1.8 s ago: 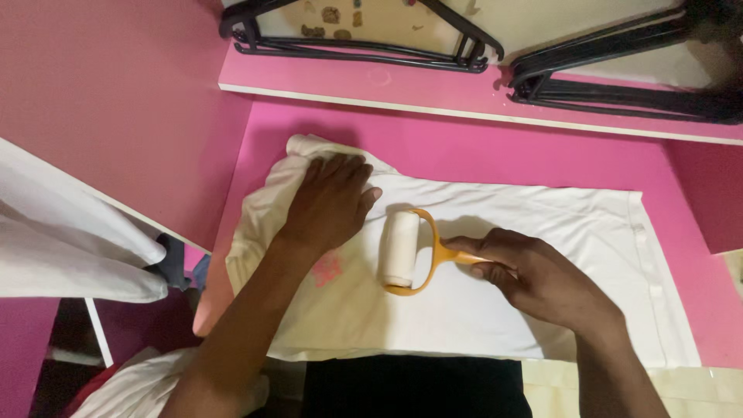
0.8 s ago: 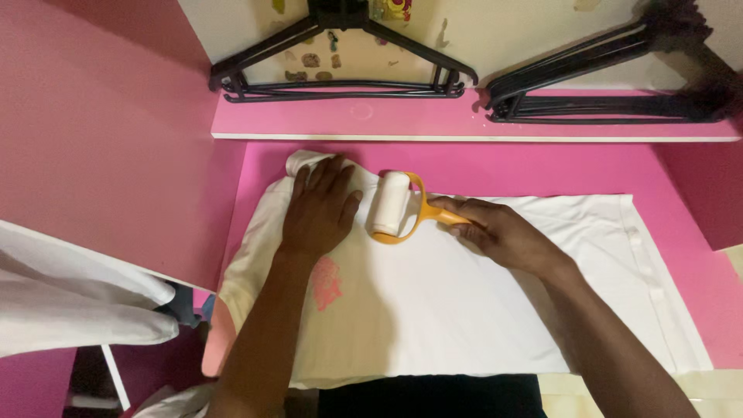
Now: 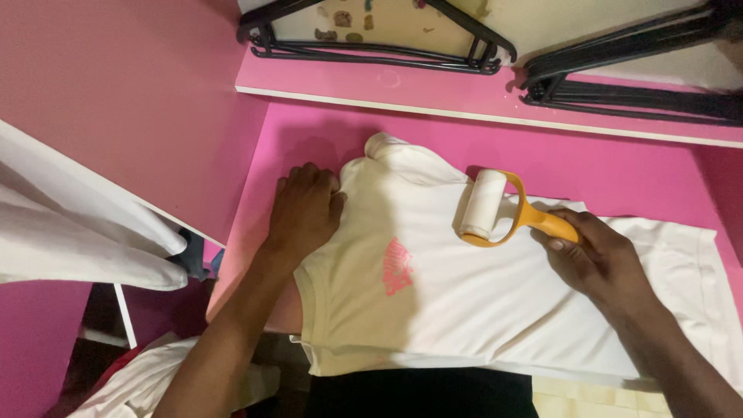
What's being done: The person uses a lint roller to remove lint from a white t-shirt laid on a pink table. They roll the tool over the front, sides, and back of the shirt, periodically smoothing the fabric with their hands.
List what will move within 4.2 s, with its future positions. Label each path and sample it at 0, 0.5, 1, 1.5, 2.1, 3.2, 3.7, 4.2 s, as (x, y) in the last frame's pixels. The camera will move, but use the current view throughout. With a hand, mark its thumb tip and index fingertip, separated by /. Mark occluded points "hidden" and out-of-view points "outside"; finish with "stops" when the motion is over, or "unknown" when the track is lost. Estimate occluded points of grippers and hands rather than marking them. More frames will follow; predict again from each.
orange-handled lint roller: (513, 212) (449, 304) (443, 297) (380, 285) (371, 269) (355, 203) (398, 207) (502, 228)
white t-shirt with pink print: (505, 284) (491, 274) (474, 266) (480, 242) (478, 232) (481, 290) stops
left hand: (341, 198)/(332, 191) (336, 185)/(331, 163) (317, 187)/(311, 167) (357, 152)/(346, 144) (336, 146)/(336, 137) (296, 236)/(286, 183) (288, 245)/(286, 185) (291, 257)/(316, 201)
right hand: (553, 240)/(547, 220) (511, 328)/(487, 285) (504, 326)/(474, 277) (443, 312)/(412, 267) (423, 294)/(400, 251) (399, 231)/(387, 194) (434, 231)/(432, 201) (547, 250)/(541, 218)

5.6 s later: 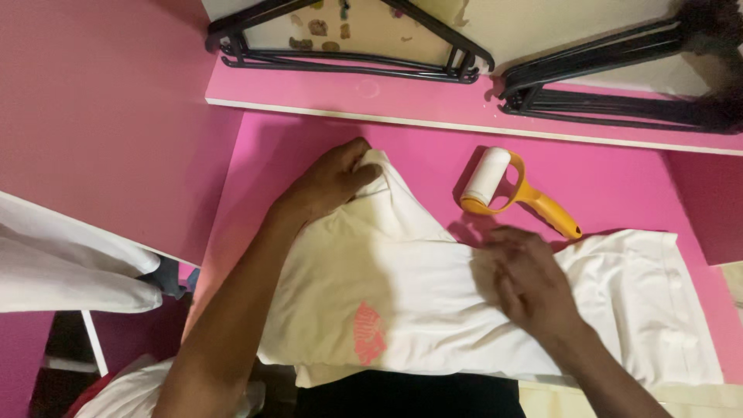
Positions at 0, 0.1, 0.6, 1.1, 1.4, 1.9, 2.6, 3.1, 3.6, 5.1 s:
orange-handled lint roller: (515, 190) (515, 190) (515, 190) (515, 190) (515, 190) (515, 190) (515, 190) (483, 191) (329, 228) (388, 223)
white t-shirt with pink print: (464, 302) (461, 298) (454, 301) (444, 306) (451, 311) (451, 314) (455, 306) stops
left hand: (383, 170)/(375, 173) (390, 170)/(387, 161) (350, 219)/(345, 183) (326, 289)/(336, 249) (328, 304)/(343, 260) (326, 239)/(330, 206) (318, 255)/(314, 208) (301, 270)/(295, 220) (285, 288)/(270, 218) (259, 278)/(249, 218)
right hand: (494, 268)/(492, 257) (470, 282)/(455, 259) (463, 283)/(442, 256) (450, 260)/(435, 237) (371, 225)/(344, 198) (387, 248)/(383, 195) (493, 237)/(492, 183) (530, 223)/(516, 187) (386, 239)/(360, 212) (441, 226)/(418, 201)

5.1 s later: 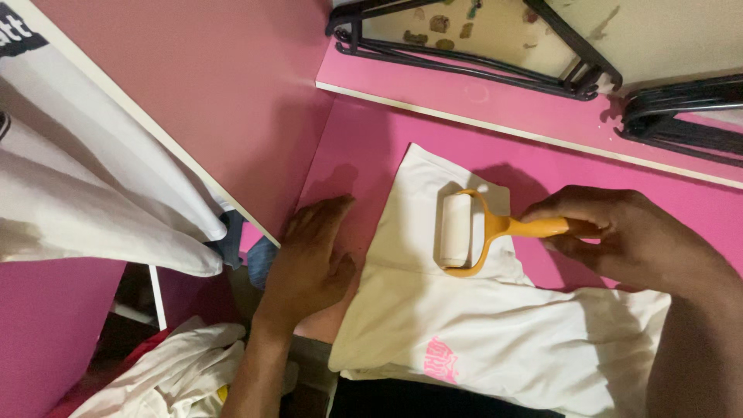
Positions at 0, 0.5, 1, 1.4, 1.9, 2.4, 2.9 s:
orange-handled lint roller: (485, 230) (487, 218) (477, 196) (431, 185) (437, 175) (456, 182) (497, 194)
left hand: (344, 259)/(349, 198) (349, 259)/(353, 202) (356, 262)/(360, 208) (370, 266)/(363, 207) (379, 269)/(375, 216) (380, 267)/(378, 222) (396, 221)/(394, 192)
right hand: (541, 245)/(520, 214) (541, 235)/(519, 198) (543, 215)/(523, 185) (502, 223)/(484, 193) (501, 215)/(484, 177) (522, 217)/(505, 182) (564, 224)/(541, 183)

